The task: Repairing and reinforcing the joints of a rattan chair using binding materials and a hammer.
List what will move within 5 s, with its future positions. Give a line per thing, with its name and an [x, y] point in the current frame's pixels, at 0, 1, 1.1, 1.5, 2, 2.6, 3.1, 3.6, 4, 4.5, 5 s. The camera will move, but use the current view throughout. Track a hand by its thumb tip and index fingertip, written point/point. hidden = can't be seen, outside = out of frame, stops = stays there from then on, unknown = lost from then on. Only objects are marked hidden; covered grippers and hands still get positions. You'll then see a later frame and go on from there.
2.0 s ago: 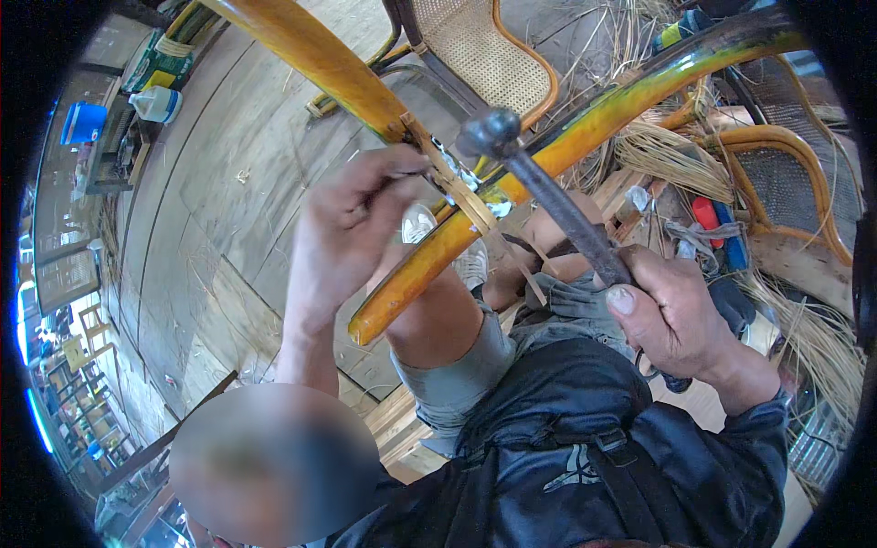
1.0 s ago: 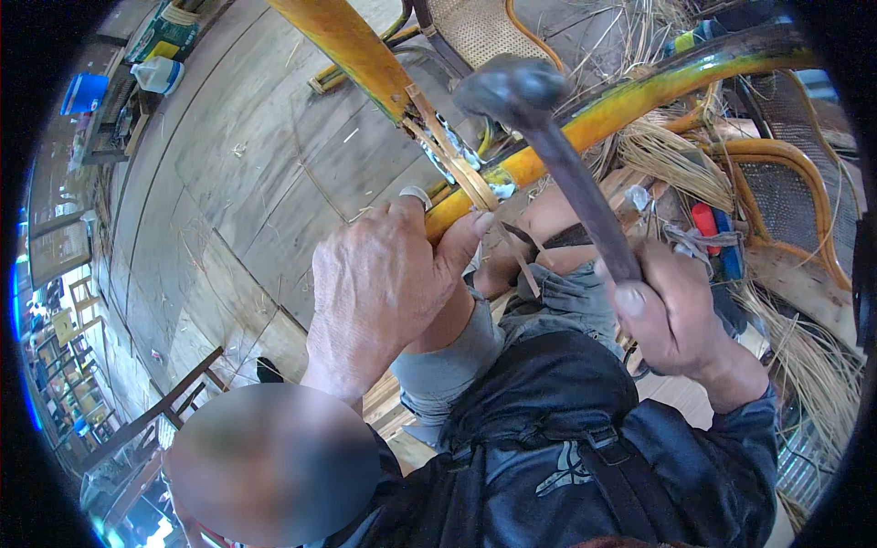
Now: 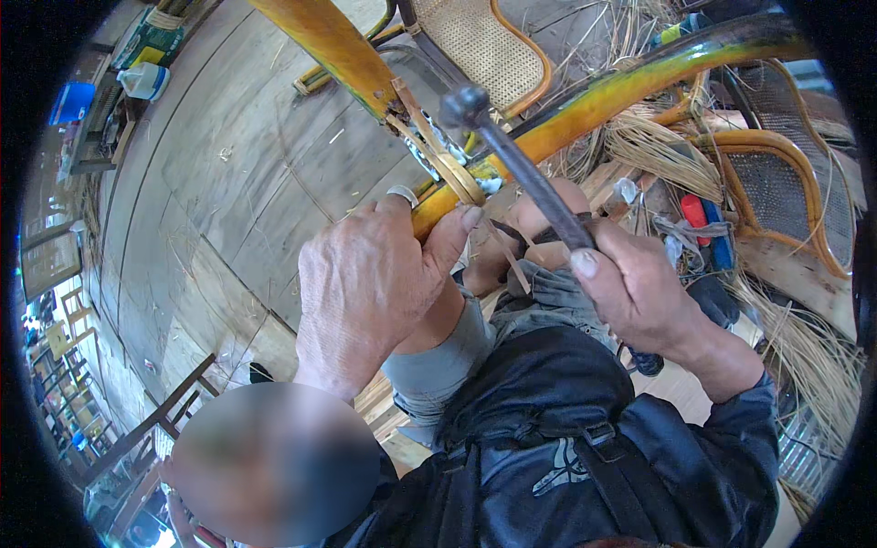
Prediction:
dark metal hammer: [548, 203] [550, 196] [549, 193] [549, 199] [637, 335] [633, 294] stops
black-handled scissors: hidden hidden hidden hidden hidden [618, 326] [619, 334] [637, 337] [648, 344] [675, 253] [522, 86]
amber rattan chair under repair: [500, 134] [501, 133] [504, 134] [500, 127] [507, 126] [490, 74] [454, 123] [471, 138] [494, 120] [466, 135] [482, 134]
left hand: [470, 219]/[395, 239] [466, 220]/[393, 239] [468, 218]/[394, 238] [466, 212]/[391, 234] [377, 110]/[389, 72] [364, 85]/[348, 58] [405, 85]/[386, 57] [393, 104]/[382, 73] [370, 101]/[379, 69] [338, 98]/[379, 67] [357, 86]/[397, 68]
right hand: [576, 266]/[584, 266] [584, 260]/[599, 270] [582, 260]/[597, 271] [589, 258]/[590, 267] [635, 301]/[632, 297] [625, 320]/[631, 315] [637, 318]/[647, 310] [641, 335]/[645, 330] [646, 342]/[641, 332] [656, 284]/[661, 241] [558, 89]/[552, 86]

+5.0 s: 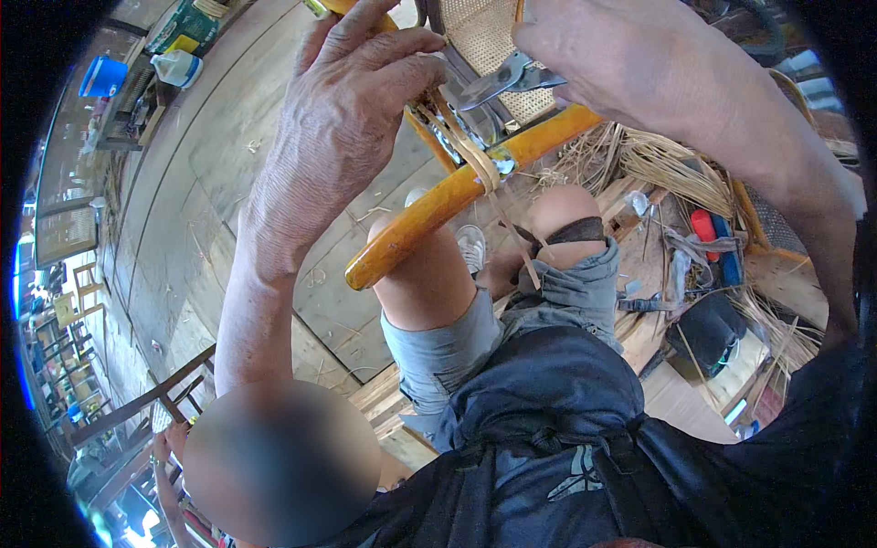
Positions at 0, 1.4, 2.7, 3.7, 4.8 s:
black-handled scissors: [528, 75] [651, 336] [647, 343] stops
amber rattan chair under repair: [500, 130] [534, 79] [534, 79] [534, 79] [486, 121]
thin rattan binding strip: [515, 240] [515, 240] [515, 240] [515, 240] [529, 279]
left hand: [403, 69]/[434, 58] [628, 298]/[640, 274] [624, 219]/[624, 204] [651, 277]/[652, 273] [428, 165]/[429, 150]
right hand: [554, 77]/[552, 77] [642, 320]/[638, 335] [635, 338]/[651, 335] [644, 282]/[649, 277] [538, 290]/[526, 269]

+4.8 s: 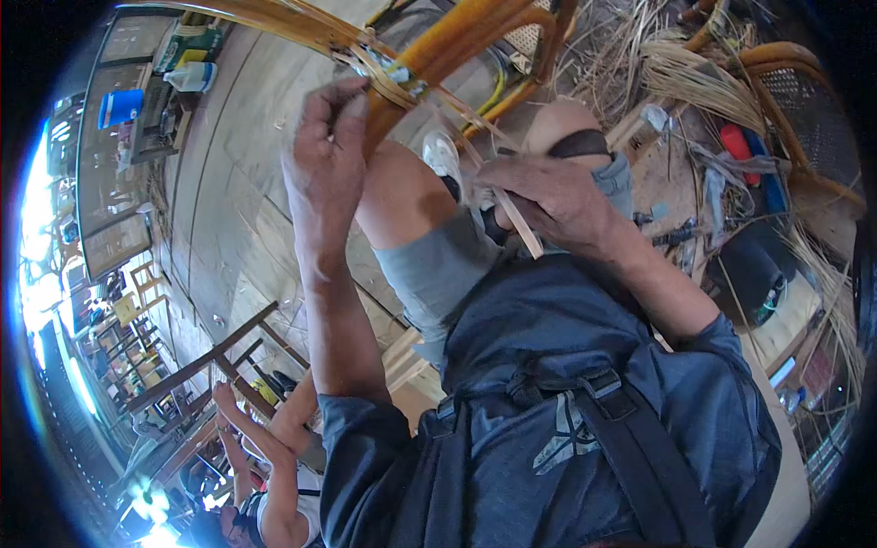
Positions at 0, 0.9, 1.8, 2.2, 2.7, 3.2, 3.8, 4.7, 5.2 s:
amber rattan chair under repair: [432, 48] [380, 80] [374, 77] [365, 85] [369, 77] [396, 57] [388, 52] [465, 62] [462, 63]
thin rattan binding strip: [493, 189] [391, 69] [396, 70] [381, 71] [384, 63] [388, 75] [378, 78] [408, 87] [396, 97]
left hand: [349, 99]/[353, 87] [307, 85]/[307, 74] [389, 52]/[366, 42] [382, 56]/[361, 42] [379, 53]/[358, 38] [385, 54]/[366, 57] [387, 51]/[374, 54] [380, 51]/[365, 55] [367, 66]/[352, 64]
right hand: [504, 199]/[479, 177] [376, 40]/[388, 36] [406, 106]/[391, 125] [401, 111]/[411, 99] [401, 104]/[413, 95] [408, 108]/[424, 104] [448, 138]/[445, 122] [472, 123]/[426, 67] [465, 142]/[420, 70]

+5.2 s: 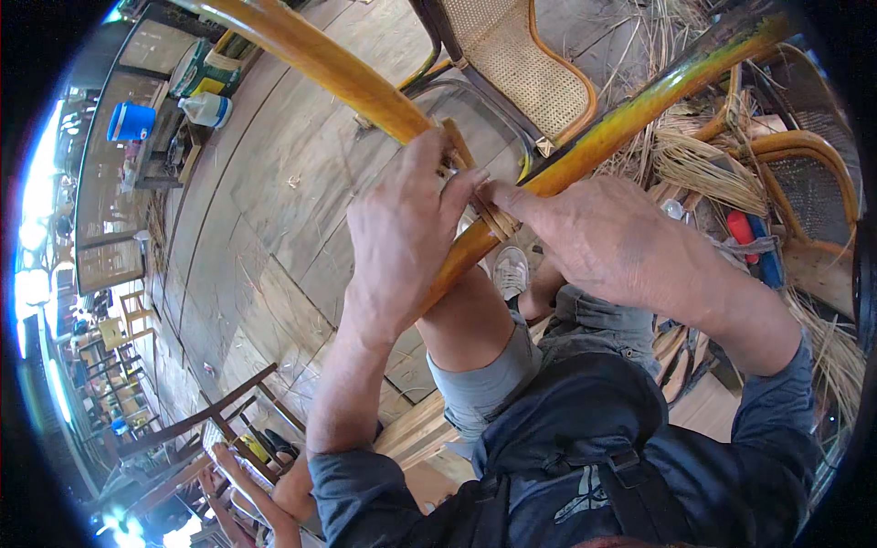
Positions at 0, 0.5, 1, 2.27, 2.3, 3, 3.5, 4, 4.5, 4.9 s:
amber rattan chair under repair: [534, 171] [543, 166] [551, 163] [544, 161] [544, 162] [544, 172] [562, 149] [530, 177] [518, 183] [507, 188]
thin rattan binding strip: [486, 212] [487, 189] [488, 189] [485, 206] [486, 207] [495, 210] [495, 199] [493, 202] [486, 204] [500, 205]
left hand: [468, 176]/[448, 167] [333, 245]/[343, 224] [458, 161]/[460, 149] [470, 173]/[478, 162] [468, 173]/[478, 162] [482, 188]/[487, 169] [473, 172]/[481, 151] [480, 178]/[483, 164] stops
right hand: [559, 278]/[522, 193] [553, 235]/[523, 192] [549, 239]/[520, 190] [686, 332]/[703, 311] [686, 333]/[705, 311] [689, 343]/[695, 337] [699, 299]/[706, 283] [461, 109]/[465, 108] [459, 102]/[440, 98] [570, 205]/[550, 162]

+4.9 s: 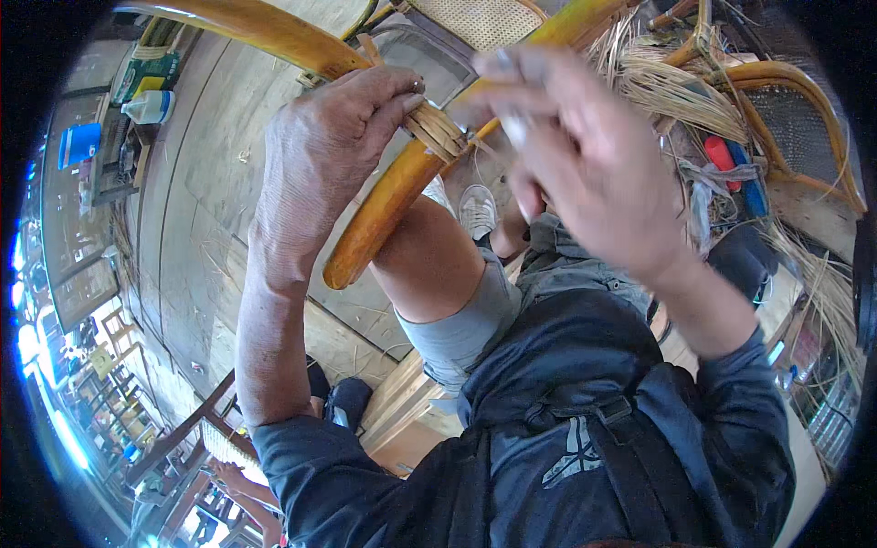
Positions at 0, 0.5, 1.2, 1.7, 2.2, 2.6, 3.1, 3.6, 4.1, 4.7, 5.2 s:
dark metal hammer: [660, 248] [660, 248] [660, 248] [660, 248] [660, 263] [614, 184] [552, 173] [564, 157] [570, 150] [572, 165] [540, 167]
amber rattan chair under repair: [438, 110] [457, 97] [483, 34] [472, 72] [467, 87] [469, 91] [462, 97] [463, 98] [463, 95] stops
thin rattan binding strip: [433, 129] [423, 128] [393, 132] [415, 137] [420, 125] [426, 129] [426, 126] [426, 129] [426, 125] [414, 110] [414, 110]
left hand: [406, 101]/[403, 85] [400, 102]/[398, 83] [352, 94]/[366, 76] [381, 97]/[389, 80] [390, 91]/[392, 75] [402, 97]/[400, 81] [402, 95]/[400, 81] [402, 100]/[400, 83] [395, 94]/[404, 72] [469, 152]/[396, 161] [459, 135]/[398, 154]
right hand: [510, 108]/[477, 61] [516, 168]/[494, 98] [683, 242]/[683, 237] [627, 278]/[633, 272] [663, 262]/[662, 253] [636, 274]/[611, 230] [572, 232]/[551, 221] [572, 228]/[553, 223] [581, 213]/[564, 207] [600, 207]/[577, 210] [570, 210]/[559, 211]

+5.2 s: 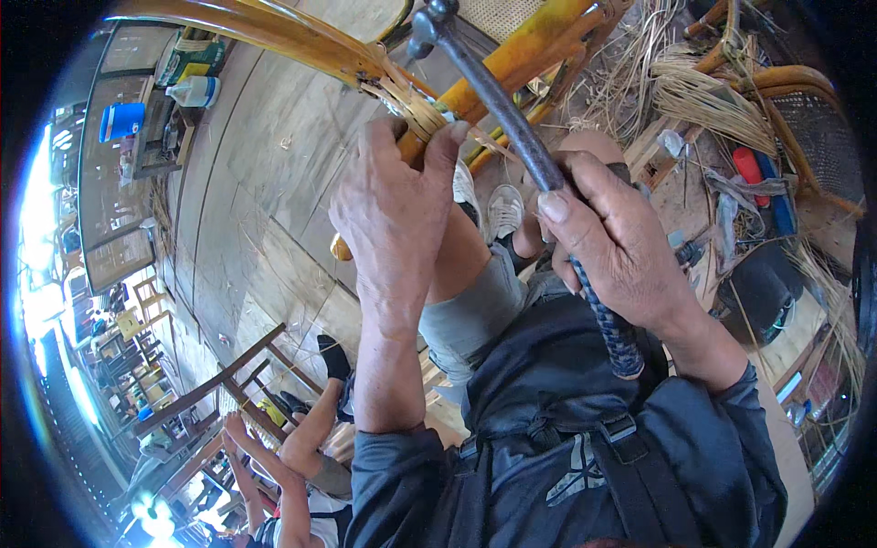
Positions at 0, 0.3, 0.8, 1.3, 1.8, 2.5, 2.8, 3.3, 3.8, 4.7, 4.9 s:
dark metal hammer: [537, 162] [533, 155] [559, 145] [511, 170] [515, 169] [507, 173] [662, 230] [684, 257] stops
black-handled scissors: hidden hidden hidden hidden hidden hidden hidden [678, 326] [692, 344] [574, 172] [393, 35]
amber rattan chair under repair: [459, 89] [463, 86] [462, 94] [474, 85] [470, 86] [486, 84] [479, 50] [478, 65] [458, 81] [451, 92] [447, 98]
left hand: [457, 130]/[405, 146] [459, 130]/[403, 139] [453, 134]/[402, 137] [454, 130]/[403, 136] [452, 133]/[405, 139] [451, 131]/[410, 126] [424, 128]/[378, 128] [308, 52]/[303, 37] [361, 51]/[345, 49] [362, 37]/[359, 34] [366, 38]/[365, 31]
right hand: [547, 198]/[545, 201] [543, 193]/[535, 194] [552, 207]/[539, 194] [528, 210]/[522, 204] [519, 196]/[517, 206] [526, 206]/[546, 214] [663, 261]/[663, 257] [671, 310]/[683, 304] [687, 323]/[701, 311] [539, 16]/outside [564, 34]/[537, 9]

